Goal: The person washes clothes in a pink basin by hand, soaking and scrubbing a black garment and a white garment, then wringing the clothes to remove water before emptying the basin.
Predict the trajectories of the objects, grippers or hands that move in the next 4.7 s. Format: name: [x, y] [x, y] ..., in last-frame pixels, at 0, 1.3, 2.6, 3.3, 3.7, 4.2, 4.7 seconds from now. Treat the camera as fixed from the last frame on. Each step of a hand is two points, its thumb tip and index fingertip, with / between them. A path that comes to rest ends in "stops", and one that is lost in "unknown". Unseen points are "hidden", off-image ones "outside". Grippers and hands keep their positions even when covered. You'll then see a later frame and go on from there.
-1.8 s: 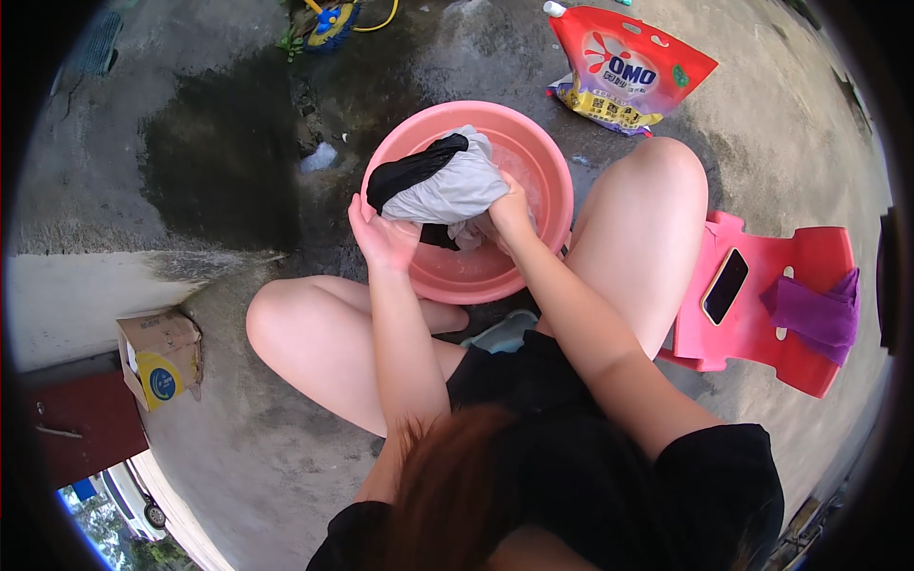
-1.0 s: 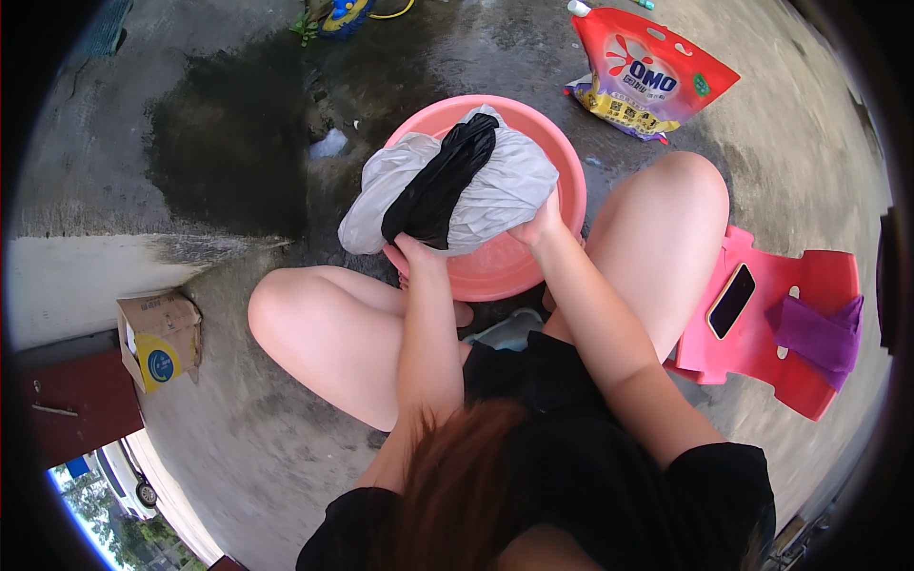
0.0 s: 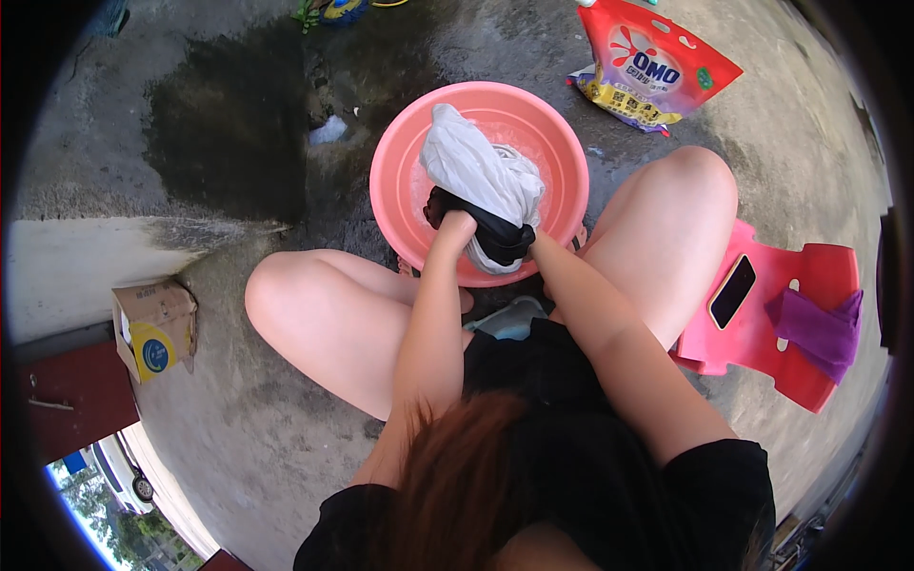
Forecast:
white garment: [483, 171] [480, 151] stops
black garment: [488, 228] [473, 176] [477, 191] [476, 211] [478, 198] [487, 166] [491, 151]
left hand: [481, 189]/[468, 176] [462, 209]/[466, 200] [443, 153]/[457, 149] [435, 150]/[457, 170] [443, 147]/[456, 156] [466, 156]/[471, 158] [428, 150]/[431, 141]
right hand: [498, 199]/[484, 212] [474, 182]/[487, 180] [492, 159]/[486, 141] [481, 165]/[475, 181] [485, 160]/[482, 179] [500, 154]/[504, 151] [559, 121]/[569, 138]

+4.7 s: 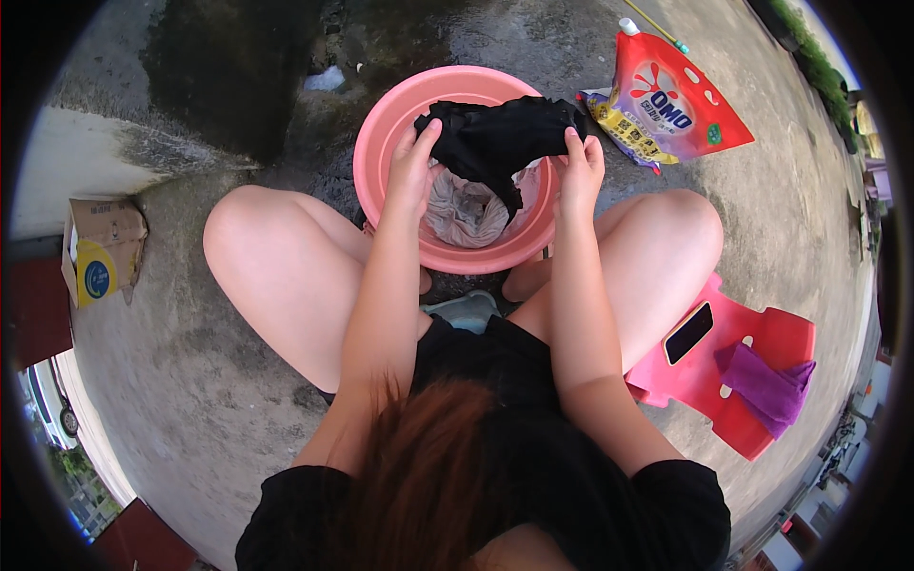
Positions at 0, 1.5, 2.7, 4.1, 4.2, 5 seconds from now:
white garment: [468, 211] [468, 211] [468, 211] [478, 131] [479, 132] [436, 118]
black garment: [497, 140] [483, 207] [473, 185] [458, 192] stops
left hand: [435, 120]/[438, 113] [485, 245]/[467, 222] [461, 225]/[461, 198] [413, 126]/[431, 112] [409, 116]/[431, 98] [240, 101]/[260, 73]
right hand: [571, 130]/[576, 149] [484, 248]/[488, 218] [482, 211]/[491, 192] [447, 191]/[460, 193] [455, 185]/[468, 191] [577, 118]/[575, 115]

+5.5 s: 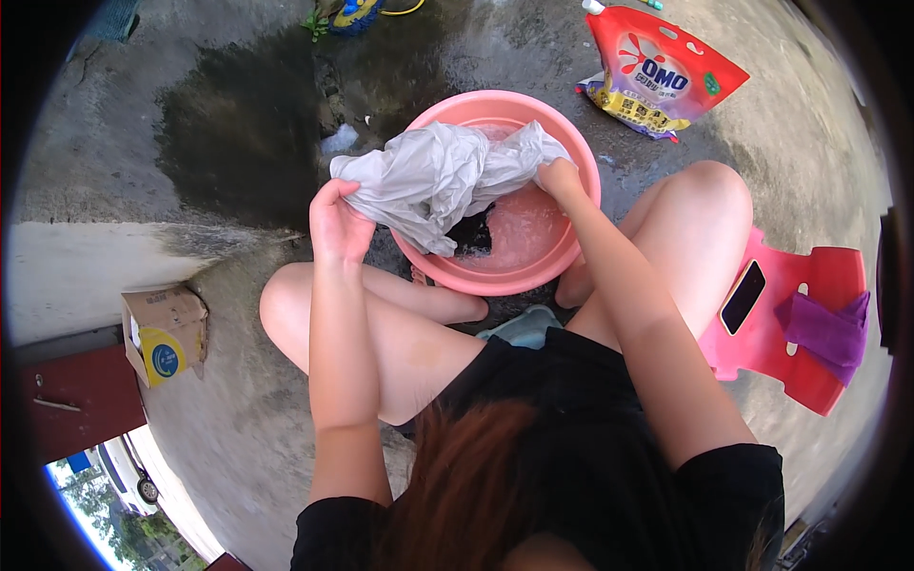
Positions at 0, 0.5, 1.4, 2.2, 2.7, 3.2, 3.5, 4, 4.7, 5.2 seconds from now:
white garment: [443, 174] [440, 181] [445, 157] [526, 104] [518, 79] [506, 231] [505, 193] [500, 184] [499, 202] [507, 219]
left hand: [348, 182]/[365, 160] [327, 191]/[347, 156] [285, 172]/[293, 157] [377, 146]/[393, 142] [442, 188]/[423, 160] [438, 208]/[433, 201] [433, 199]/[428, 202] [500, 227]/[472, 190] [487, 208]/[457, 181] [490, 210]/[459, 188]
right hand: [529, 171]/[538, 169] [506, 169]/[504, 169] [572, 91]/[582, 90] [538, 14]/[518, 4] outside [557, 247]/[506, 247] [504, 138]/[486, 117] [505, 141]/[506, 114] unknown

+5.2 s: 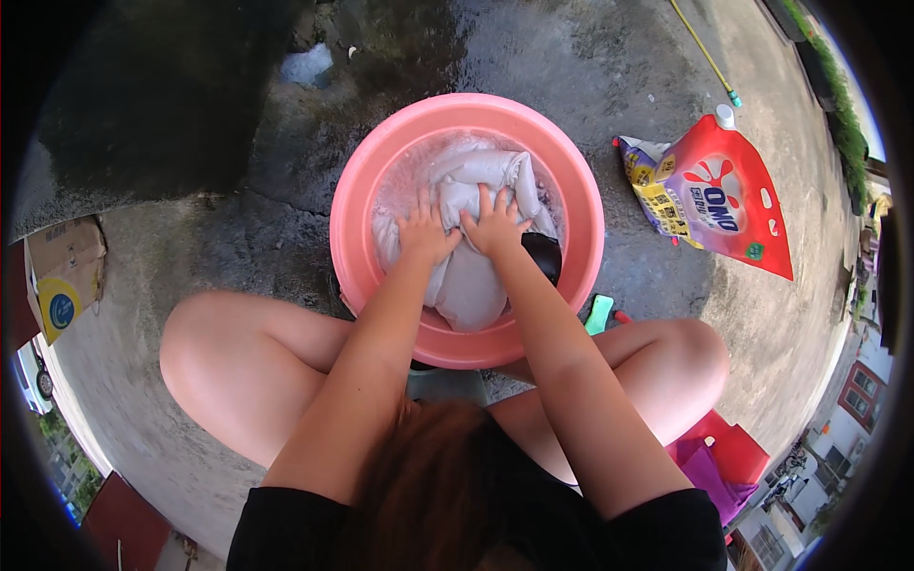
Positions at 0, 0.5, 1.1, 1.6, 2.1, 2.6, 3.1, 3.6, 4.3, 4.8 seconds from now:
white garment: [464, 228] [465, 230] [465, 234] [464, 231] [464, 216] [469, 209] [472, 218] [471, 221] [502, 243] [575, 488]
black garment: [541, 256] [541, 256] [541, 256] [541, 256] [541, 256] [541, 256] [541, 256] [541, 256] [528, 235] [518, 219]
left hand: [456, 233]/[431, 190] [458, 231]/[432, 198] [457, 228]/[435, 186] [456, 229]/[436, 188] [460, 209]/[440, 164] [442, 204]/[430, 166] [442, 201]/[423, 177] [436, 199]/[418, 178] [414, 211]/[435, 207] [447, 206]/[490, 224]
right hand: [460, 214]/[484, 184] [462, 210]/[483, 189] [461, 210]/[485, 191] [461, 212]/[484, 190] [466, 198]/[491, 175] [465, 171]/[479, 164] [458, 173]/[461, 139] [454, 170]/[464, 147] [514, 173]/[539, 176] unknown

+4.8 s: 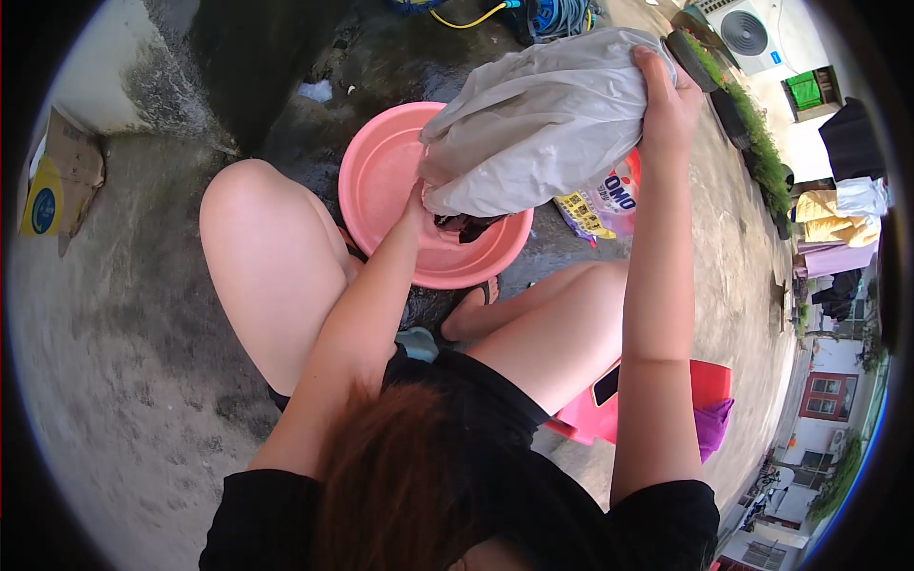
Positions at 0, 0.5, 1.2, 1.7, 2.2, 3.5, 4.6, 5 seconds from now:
white garment: [536, 126] [547, 124] [434, 203] [447, 222] stops
black garment: [466, 226] [473, 215] [433, 129] [499, 144] [489, 131] [445, 112] [495, 128] [498, 115]
left hand: [425, 179]/[450, 206] [422, 133]/[460, 127] [450, 99]/[444, 96] [483, 169]/[494, 147] [495, 146]/[459, 115] [489, 104]/[477, 110] [473, 209]/[467, 183] [497, 169]/[481, 181]
right hand: [641, 51]/[628, 62] [678, 79]/[660, 73] [472, 196]/[466, 204] [522, 103]/[486, 102] [503, 86]/[502, 75] [459, 149]/[448, 124] [482, 103]/[486, 128] [501, 93]/[492, 114]

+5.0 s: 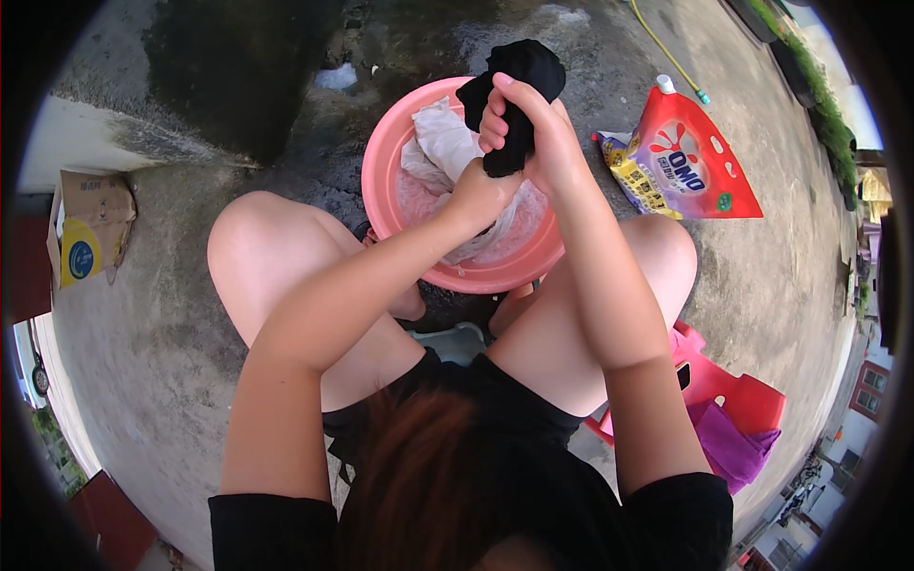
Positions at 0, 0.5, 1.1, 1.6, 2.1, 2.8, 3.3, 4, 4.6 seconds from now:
white garment: [446, 150] [446, 150] [484, 192] [497, 192] [440, 127] [479, 38] [481, 23] [476, 63] [467, 70]
black garment: [514, 100] [431, 88] [515, 55] [498, 45] outside hidden outside outside hidden
left hand: [526, 165]/[508, 181] [462, 60]/[432, 114] [514, 196]/[509, 131] [527, 149]/[516, 99] [438, 14]/[457, 16] unknown
right hand: [506, 77]/[501, 105] [423, 175]/[426, 153] [506, 62]/[513, 85] [490, 62]/[493, 73] [480, 142]/[490, 60] [672, 137]/[663, 142] [477, 163]/[493, 139] [479, 213]/[482, 189] outside

